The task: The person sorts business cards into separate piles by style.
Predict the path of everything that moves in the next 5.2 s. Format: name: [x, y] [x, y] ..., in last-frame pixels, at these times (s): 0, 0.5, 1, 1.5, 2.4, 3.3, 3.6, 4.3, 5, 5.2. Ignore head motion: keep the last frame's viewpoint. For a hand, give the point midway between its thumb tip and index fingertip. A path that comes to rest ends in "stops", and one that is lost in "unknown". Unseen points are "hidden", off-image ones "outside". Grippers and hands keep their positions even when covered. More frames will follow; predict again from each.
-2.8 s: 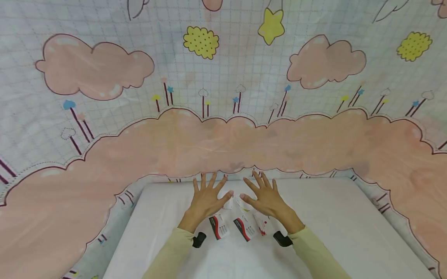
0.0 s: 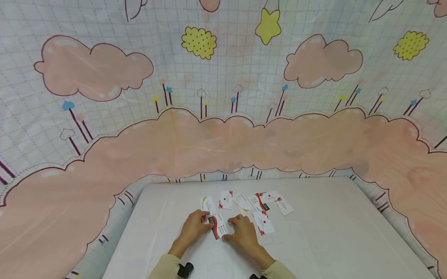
red and black wave business card: [218, 226] [218, 226] [217, 228] [217, 229] [218, 228] [219, 228] [220, 229] [220, 231] [214, 236] [213, 239]
left hand: [207, 220] [208, 223] [207, 225] [206, 225] [208, 225] [209, 226] [209, 227] [210, 229] [203, 237] [202, 241]
right hand: [221, 229] [221, 230] [220, 231] [220, 232] [217, 234] [220, 234] [221, 233] [222, 232] [219, 238] [218, 240]

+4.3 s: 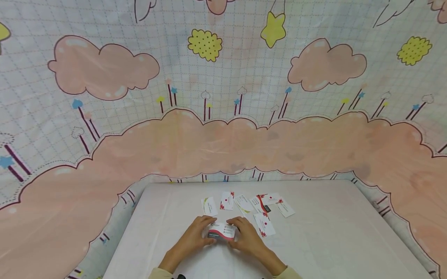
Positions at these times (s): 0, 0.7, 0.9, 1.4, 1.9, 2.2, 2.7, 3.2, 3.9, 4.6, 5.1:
red and black wave business card: [221, 231] [216, 236] [215, 239] [215, 241] stops
red and black wave business card: [249, 221] [249, 221] [249, 221] [249, 221] [249, 221] [249, 221] [249, 221] [249, 221] [243, 226] [242, 228] [243, 231]
left hand: [211, 229] [205, 237] [203, 241] [203, 243] [203, 241] [202, 235] [212, 224] [227, 218] [233, 220] [234, 223] [233, 225]
right hand: [223, 232] [220, 238] [219, 240] [219, 241] [220, 241] [223, 235] [234, 229] [245, 231] [248, 233] stops

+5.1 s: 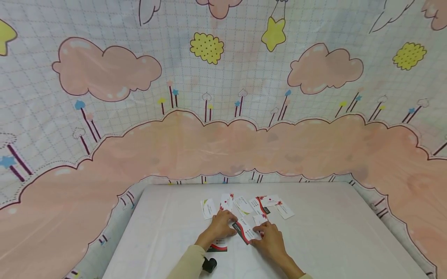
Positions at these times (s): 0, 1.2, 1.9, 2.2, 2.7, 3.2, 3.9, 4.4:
red and black wave business card: [245, 231] [245, 226] [243, 223] [240, 223] [234, 223] [229, 226] [219, 237] [216, 240]
left hand: [233, 227] [232, 223] [230, 220] [227, 220] [221, 221] [213, 226] [203, 238] [200, 243]
right hand: [247, 236] [246, 234] [246, 229] [245, 228] [241, 228] [235, 229] [224, 238] [222, 241]

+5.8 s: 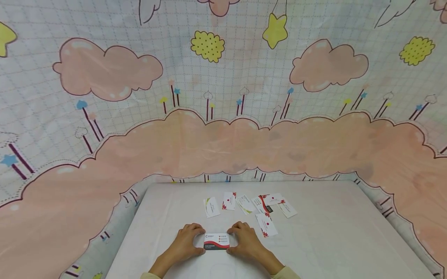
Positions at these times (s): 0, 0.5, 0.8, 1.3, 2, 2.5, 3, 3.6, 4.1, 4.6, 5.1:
red and black wave business card: [217, 241] [217, 236] [200, 237] stops
left hand: [201, 242] [200, 239] [199, 236] [199, 227] [206, 208] [224, 196] [240, 193] [247, 196] [248, 199] [249, 201] [249, 204]
right hand: [223, 242] [224, 241] [229, 237] [241, 230] [260, 208] [271, 204] [272, 205] [268, 208] stops

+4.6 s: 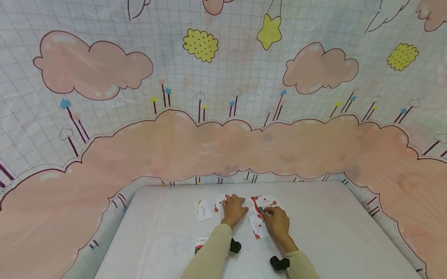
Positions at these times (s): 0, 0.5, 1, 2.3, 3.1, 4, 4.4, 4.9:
red and black wave business card: [256, 206] [256, 207] [254, 206] [252, 202] [250, 201] [251, 203] [250, 205] [245, 211]
left hand: [242, 204] [242, 206] [241, 204] [238, 200] [238, 198] [239, 202] [237, 203] [233, 208]
right hand: [259, 212] [259, 213] [259, 213] [255, 206] [251, 207] [252, 208] [251, 209] [247, 214]

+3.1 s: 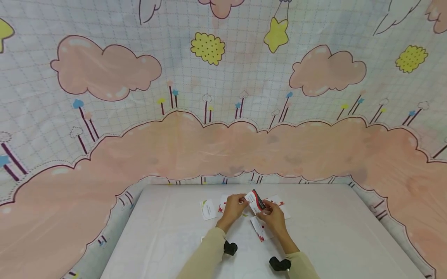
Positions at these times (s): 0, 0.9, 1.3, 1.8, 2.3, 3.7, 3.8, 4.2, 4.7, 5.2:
red and black wave business card: [255, 201] [256, 204] [255, 206] [249, 211] [244, 217] [219, 233] [218, 235] [214, 241] stops
left hand: [243, 199] [244, 203] [242, 204] [238, 208] [231, 215] [206, 234] [205, 236] [201, 241] stops
right hand: [255, 208] [256, 209] [255, 209] [252, 214] [247, 219] [226, 235] [224, 237] [220, 242] stops

